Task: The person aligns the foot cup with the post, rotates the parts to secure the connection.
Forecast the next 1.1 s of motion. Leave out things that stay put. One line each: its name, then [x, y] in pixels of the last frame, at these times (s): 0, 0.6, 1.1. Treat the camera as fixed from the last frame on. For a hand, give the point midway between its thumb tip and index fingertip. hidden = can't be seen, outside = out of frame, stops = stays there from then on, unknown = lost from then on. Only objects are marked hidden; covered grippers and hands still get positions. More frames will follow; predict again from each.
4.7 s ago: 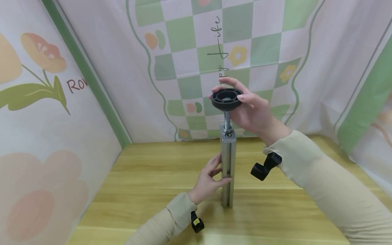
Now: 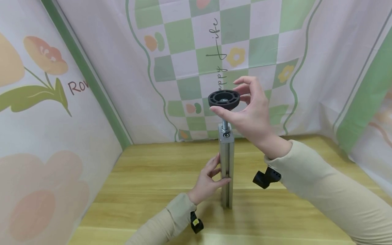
right hand: [232, 97] [238, 88] [237, 85]

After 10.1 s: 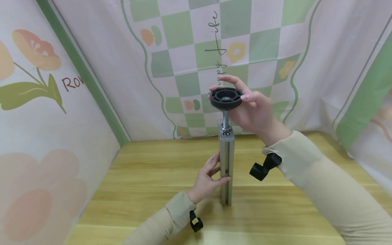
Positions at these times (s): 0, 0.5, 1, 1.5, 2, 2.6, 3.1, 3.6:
black foot cup with threaded stem: [226, 101] [226, 101] [227, 100] [226, 101] [248, 101] [261, 140] [259, 160] [258, 166]
silver aluminum profile post: [226, 166] [227, 167] [227, 167] [226, 167] [216, 160] [204, 161] [200, 166] [200, 169]
left hand: [234, 163] [234, 163] [233, 163] [233, 163] [223, 159] [218, 164] [217, 169] [219, 171]
right hand: [237, 89] [238, 92] [233, 96] [237, 99] [255, 103] [266, 135] [267, 155] [268, 162]

